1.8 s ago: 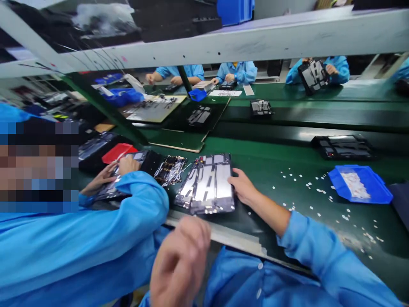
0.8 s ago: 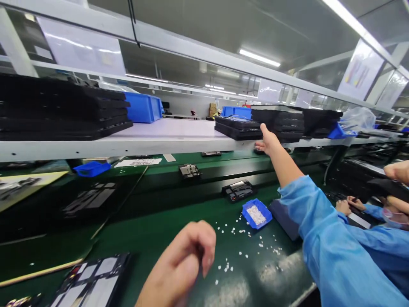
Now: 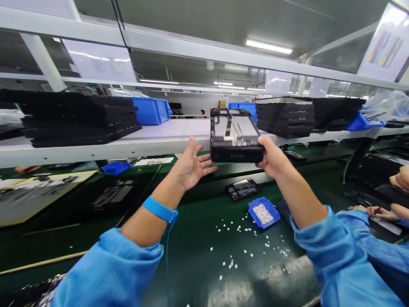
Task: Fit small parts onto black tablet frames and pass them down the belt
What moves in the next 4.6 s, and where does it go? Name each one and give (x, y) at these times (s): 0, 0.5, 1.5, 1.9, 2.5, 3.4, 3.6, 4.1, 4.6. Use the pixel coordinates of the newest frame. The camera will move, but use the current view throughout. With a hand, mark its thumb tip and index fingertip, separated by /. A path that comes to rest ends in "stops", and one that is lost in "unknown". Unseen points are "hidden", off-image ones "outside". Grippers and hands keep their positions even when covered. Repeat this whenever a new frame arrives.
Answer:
black tablet frame with loose ribbon cables: (235, 132) (217, 238) (225, 290) (227, 293) (226, 291) stops
left hand: (197, 136)/(209, 146) (206, 272)/(199, 238) (198, 252)/(210, 246) (200, 252)/(205, 257) (198, 256)/(203, 258) (199, 260)/(196, 263) (200, 260)/(197, 262) (199, 263)/(199, 264) (199, 266)/(202, 267)
right hand: (256, 139)/(252, 142) (249, 265)/(245, 225) (247, 275)/(241, 255) (209, 250)/(203, 252) (206, 252)/(203, 255) (270, 211)/(273, 213) (236, 233)/(234, 235) (205, 258)/(207, 263) (207, 256)/(207, 263)

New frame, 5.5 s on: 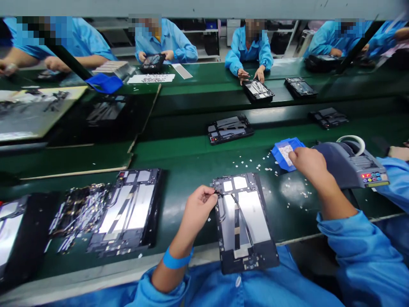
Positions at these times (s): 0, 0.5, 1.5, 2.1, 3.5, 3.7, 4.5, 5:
left hand: (216, 196)/(215, 196) (208, 194)/(214, 188) (204, 189)/(210, 177) (220, 187)/(216, 185) (216, 176)/(213, 179) (211, 183)/(205, 183) (215, 182)/(214, 185) (222, 197)/(224, 198)
right hand: (292, 156)/(290, 161) (221, 180)/(226, 187) (224, 192)/(216, 189) (255, 183)/(250, 172) (371, 178)/(366, 188) (360, 184)/(361, 194) (243, 185)/(235, 185) (235, 182)/(227, 178)

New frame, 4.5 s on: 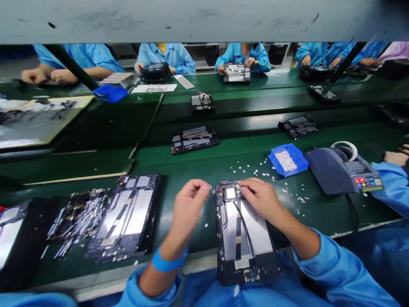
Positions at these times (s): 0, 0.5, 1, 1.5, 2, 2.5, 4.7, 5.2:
black tablet frame with loose ribbon cables: (244, 232) (245, 231) (246, 231) (246, 231) (246, 231) (246, 232) (119, 220) (115, 217)
black tablet frame with red corner part: (194, 139) (194, 139) (194, 139) (194, 139) (194, 139) (194, 139) (161, 146) (237, 203)
left hand: (212, 186)/(212, 189) (219, 201)/(222, 202) (218, 203)/(222, 203) (223, 189)/(223, 193) (223, 186)/(224, 191) (223, 186)/(224, 190) (95, 205)/(91, 197) (223, 210)/(224, 205)
right hand: (239, 189)/(232, 189) (232, 186)/(224, 182) (233, 190)/(227, 187) (235, 190)/(226, 186) (235, 190)/(227, 187) (235, 189)/(227, 187) (172, 138)/(175, 142) (256, 252)/(245, 233)

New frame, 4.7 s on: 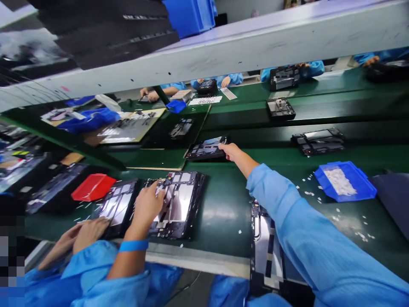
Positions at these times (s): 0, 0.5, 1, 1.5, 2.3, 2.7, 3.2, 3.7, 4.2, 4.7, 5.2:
black tablet frame with loose ribbon cables: (175, 205) (184, 205) stops
black tablet frame with red corner part: (208, 149) (283, 219) (291, 255) (298, 255) (292, 253) (294, 253) (292, 252) (292, 253) (288, 249) (285, 249) (283, 249)
left hand: (164, 189)/(162, 182) (264, 220)/(263, 215) (253, 228)/(254, 206) (252, 201)/(258, 206) (257, 208)/(258, 208) (258, 205)/(258, 205) (259, 205)/(258, 205) (260, 209)/(261, 209) (250, 205)/(252, 201) (250, 207)/(256, 199) (247, 206)/(257, 202)
right hand: (218, 143)/(220, 146) (300, 278)/(284, 252) (336, 304)/(320, 301) (275, 205)/(266, 204) (262, 207)/(258, 206) (306, 190)/(304, 194) (261, 208)/(260, 212) (267, 208)/(265, 210) (294, 196)/(289, 199) (265, 199)/(267, 206) (267, 209)/(258, 204)

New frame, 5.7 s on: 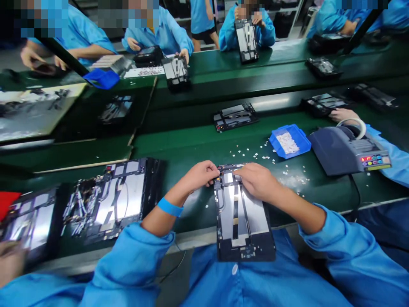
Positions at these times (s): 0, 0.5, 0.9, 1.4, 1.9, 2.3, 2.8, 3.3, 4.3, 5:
left hand: (219, 175)/(218, 175) (224, 169)/(219, 174) (213, 160)/(212, 162) (246, 183)/(244, 176) (215, 187)/(217, 190) (216, 186)/(220, 188) (213, 187)/(216, 187) (217, 188)/(219, 186) (219, 174)/(220, 178) (220, 171)/(220, 177)
right hand: (243, 177)/(233, 175) (322, 168)/(316, 167) (368, 162)/(367, 174) (250, 179)/(246, 182) (231, 175)/(222, 171) (231, 176)/(222, 172) (231, 175)/(223, 171) (232, 177)/(224, 173) (234, 177)/(227, 174) (233, 176)/(228, 175)

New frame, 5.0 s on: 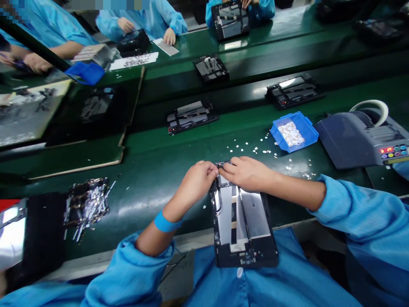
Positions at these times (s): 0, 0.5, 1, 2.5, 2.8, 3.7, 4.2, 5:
black tablet frame with red corner part: (243, 214) (242, 214) (242, 214) (123, 211) stops
black tablet frame with red corner part: (192, 116) (192, 116) (192, 116) (192, 116) (90, 116) (227, 217) (238, 225) (239, 219)
left hand: (215, 170)/(216, 177) (215, 175)/(213, 168) (216, 174)/(214, 170) (102, 202)/(104, 190) (110, 188)/(109, 181) (210, 210)/(205, 190) (204, 179)/(219, 169) (210, 184)/(209, 178)
right hand: (230, 175)/(225, 173) (230, 175)/(224, 173) (231, 174)/(219, 171) (189, 116)/(192, 117) (164, 116)/(170, 119) (258, 218)/(258, 193) (259, 199)/(258, 172) (217, 175)/(215, 178)

